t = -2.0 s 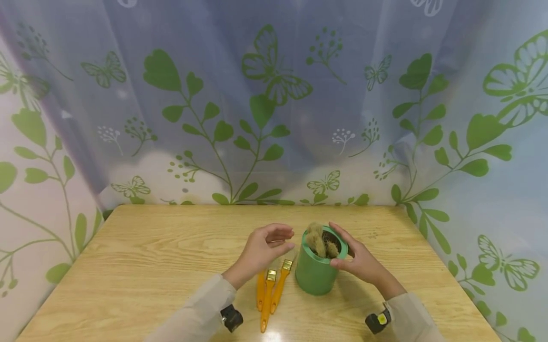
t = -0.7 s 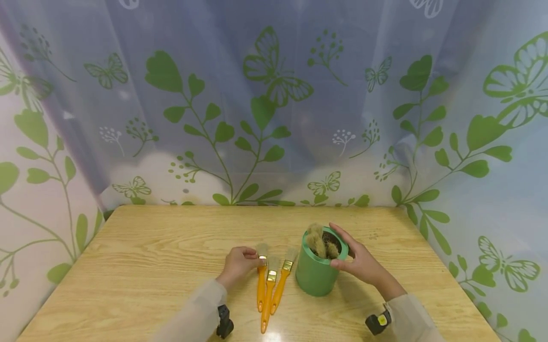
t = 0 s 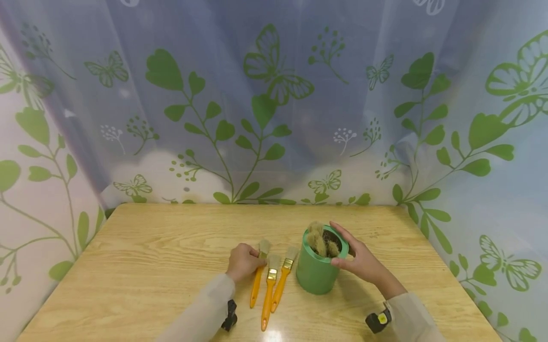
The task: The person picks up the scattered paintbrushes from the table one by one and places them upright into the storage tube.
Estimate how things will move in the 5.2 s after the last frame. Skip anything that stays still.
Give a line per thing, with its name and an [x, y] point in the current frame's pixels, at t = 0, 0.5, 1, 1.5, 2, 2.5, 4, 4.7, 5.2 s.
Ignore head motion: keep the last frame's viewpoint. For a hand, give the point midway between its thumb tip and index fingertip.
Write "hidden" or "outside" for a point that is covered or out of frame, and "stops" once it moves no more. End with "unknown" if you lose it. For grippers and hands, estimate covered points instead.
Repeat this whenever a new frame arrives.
orange-handled paintbrush: [259, 274] [255, 274] [251, 260] [262, 223] [294, 203] [315, 222] hidden hidden hidden
left hand: [263, 259] [260, 257] [252, 238] [257, 209] [285, 193] [307, 209] [299, 220] [272, 259] [273, 269]

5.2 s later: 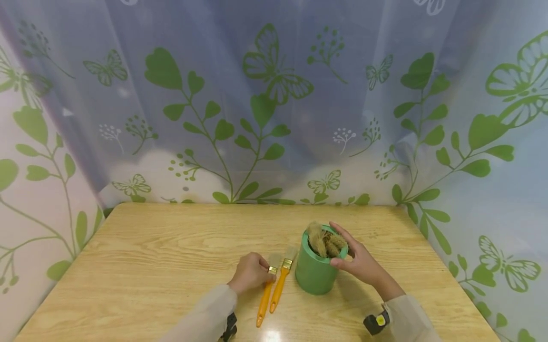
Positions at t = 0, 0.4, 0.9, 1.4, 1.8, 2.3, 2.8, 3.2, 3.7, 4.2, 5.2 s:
orange-handled paintbrush: [266, 291] [264, 289] [265, 289] [254, 268] [262, 239] [273, 219] [284, 201] [303, 206] [319, 223] [339, 235] [339, 235]
left hand: [272, 269] [270, 272] [271, 270] [260, 245] [265, 221] [268, 205] [276, 193] [296, 199] [314, 215] [316, 216] [282, 234]

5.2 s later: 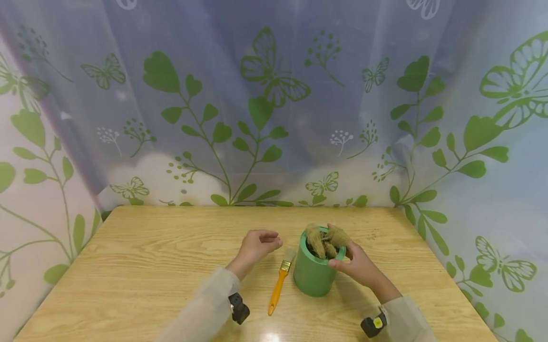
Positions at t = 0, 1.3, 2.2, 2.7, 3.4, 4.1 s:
orange-handled paintbrush: [280, 282] [283, 284] [267, 255] [271, 228] [289, 194] [323, 218]
left hand: [280, 235] [288, 267] [272, 238] [274, 214] [286, 192] [319, 208]

